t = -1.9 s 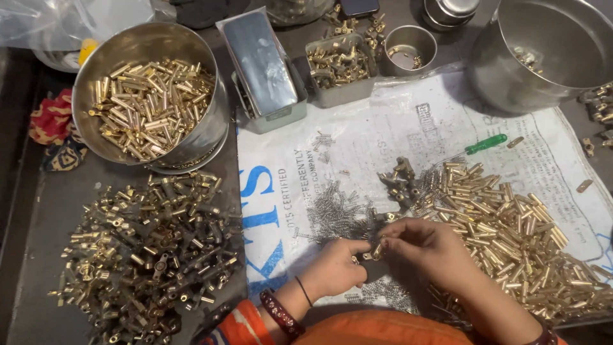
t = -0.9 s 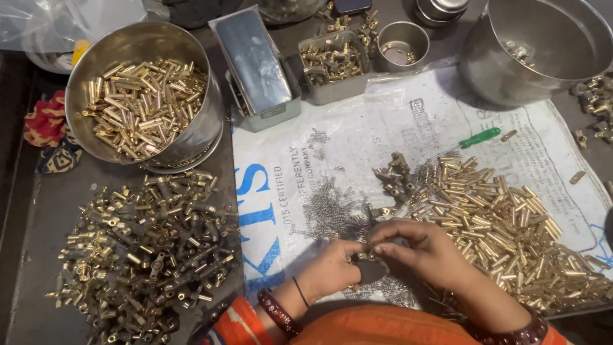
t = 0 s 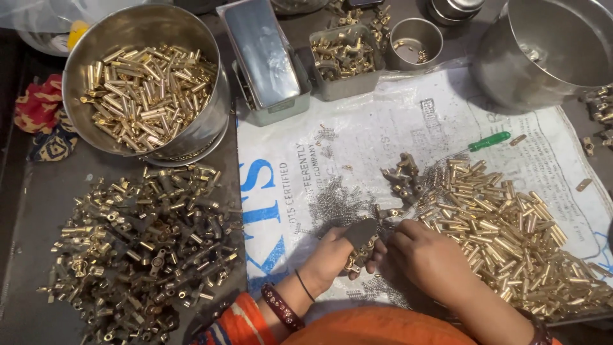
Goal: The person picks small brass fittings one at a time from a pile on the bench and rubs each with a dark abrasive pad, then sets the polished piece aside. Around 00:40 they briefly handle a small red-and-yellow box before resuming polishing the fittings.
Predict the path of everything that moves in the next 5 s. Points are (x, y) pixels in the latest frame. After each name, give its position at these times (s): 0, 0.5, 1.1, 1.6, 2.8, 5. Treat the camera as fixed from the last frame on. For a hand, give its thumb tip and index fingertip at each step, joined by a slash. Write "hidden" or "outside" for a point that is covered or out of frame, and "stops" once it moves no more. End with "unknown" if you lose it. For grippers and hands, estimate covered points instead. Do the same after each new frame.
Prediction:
handful of brass fittings: (360, 257) (361, 253) (354, 254) (359, 260) (365, 238) (396, 225)
left hand: (365, 230)/(380, 249) (365, 229)/(376, 244) (356, 225)/(372, 238) (361, 232)/(373, 242) (377, 254)/(381, 228) (356, 253)/(366, 231)
right hand: (395, 254)/(391, 240) (396, 245)/(392, 232) (378, 249)/(378, 237) (381, 253)/(383, 243) (390, 215)/(391, 204) outside

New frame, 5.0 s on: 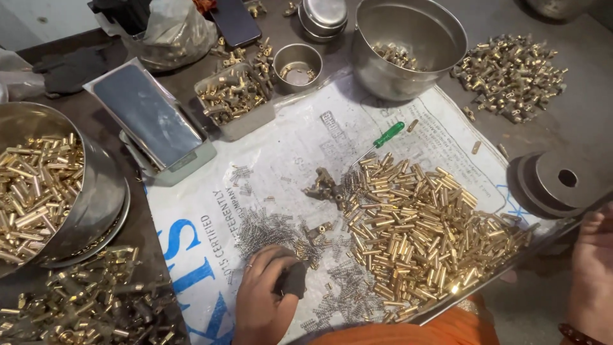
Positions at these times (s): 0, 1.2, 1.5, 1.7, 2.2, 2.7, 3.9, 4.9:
small red-and-yellow packet: hidden (553, 208) (459, 230) (443, 241) (427, 245) (416, 220) (433, 235) (421, 223)
left hand: (290, 290)/(293, 264) (291, 268)/(299, 237) (384, 262)/(402, 224) (412, 262)/(435, 222) (405, 263)/(423, 236) (384, 238)/(399, 225) (402, 246)/(410, 232) (395, 240)/(396, 219)
right hand: outside (562, 200)/(562, 201) (460, 217)/(457, 204) (444, 226)/(443, 212) (428, 229)/(422, 226) (426, 226)/(415, 221) (426, 237)/(413, 240) (423, 234)/(414, 230)

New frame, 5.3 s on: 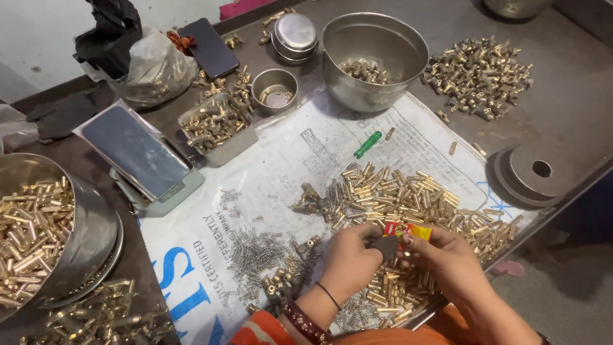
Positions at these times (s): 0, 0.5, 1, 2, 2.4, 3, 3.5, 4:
small red-and-yellow packet: (407, 231) (406, 231) (407, 235) (410, 233) (407, 237) (398, 232) (393, 227) (393, 235)
left hand: (380, 251)/(385, 238) (380, 253)/(384, 237) (392, 248)/(392, 244) (392, 248)/(398, 243) (392, 254)/(393, 239) (382, 248)/(385, 238) (379, 248)/(384, 237) (383, 255)/(392, 244)

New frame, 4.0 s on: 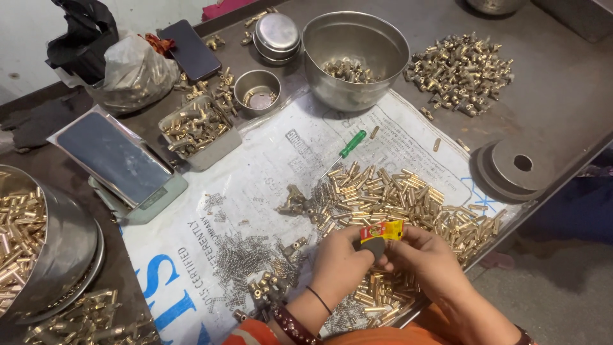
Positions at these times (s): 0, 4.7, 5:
handful of brass fittings: (263, 288) (279, 288) (273, 290)
left hand: (371, 252)/(381, 240) (257, 286)/(269, 273) (247, 289)/(258, 273)
right hand: (392, 241)/(383, 239) (571, 271)/(563, 274) (505, 283)/(500, 284)

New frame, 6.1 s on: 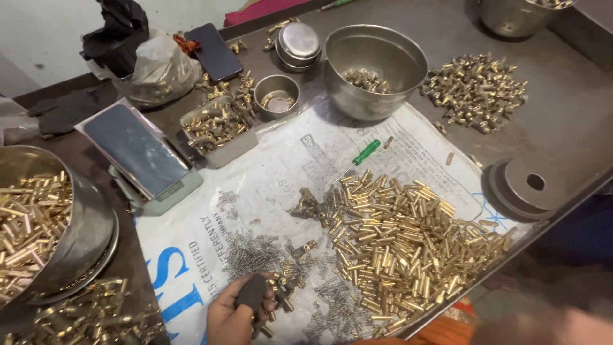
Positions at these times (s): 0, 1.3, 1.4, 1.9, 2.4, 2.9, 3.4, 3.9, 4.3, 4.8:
left hand: (255, 288)/(266, 278) outside/(251, 304) outside/(249, 304) outside/(259, 314) outside/(282, 295) (281, 321)/(294, 290) (270, 333)/(284, 307) outside outside/(122, 300) (309, 321)/(315, 297)
right hand: (495, 329)/(481, 335) (346, 274)/(339, 257) (352, 272)/(347, 258) (308, 311)/(286, 285) (302, 312)/(286, 283) (310, 312)/(300, 280) (313, 313)/(304, 289) (301, 322)/(290, 308) (312, 303)/(304, 291) (331, 251)/(322, 238)

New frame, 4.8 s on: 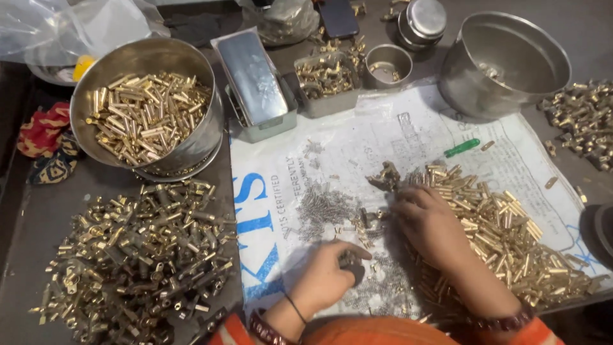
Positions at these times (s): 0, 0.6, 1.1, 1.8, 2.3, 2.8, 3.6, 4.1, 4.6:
small bunch of brass fittings: (349, 259) (348, 255) (357, 256) (351, 253) (355, 256) (357, 277) (337, 252) (342, 260) (322, 244)
left hand: (359, 271)/(370, 253) (353, 269)/(361, 246) (356, 275)/(365, 255) (351, 273)/(360, 253) (352, 275)/(360, 265) (369, 272)/(375, 278) (332, 227)/(347, 248) (337, 235)/(353, 245) (317, 222)/(333, 235)
right hand: (397, 218)/(392, 204) (366, 260)/(363, 248) (431, 200)/(433, 191) (376, 247)/(367, 242) (369, 249)/(364, 244) (374, 259)/(363, 249) (357, 244)/(356, 233) (360, 259)/(358, 248) (367, 305)/(363, 298)

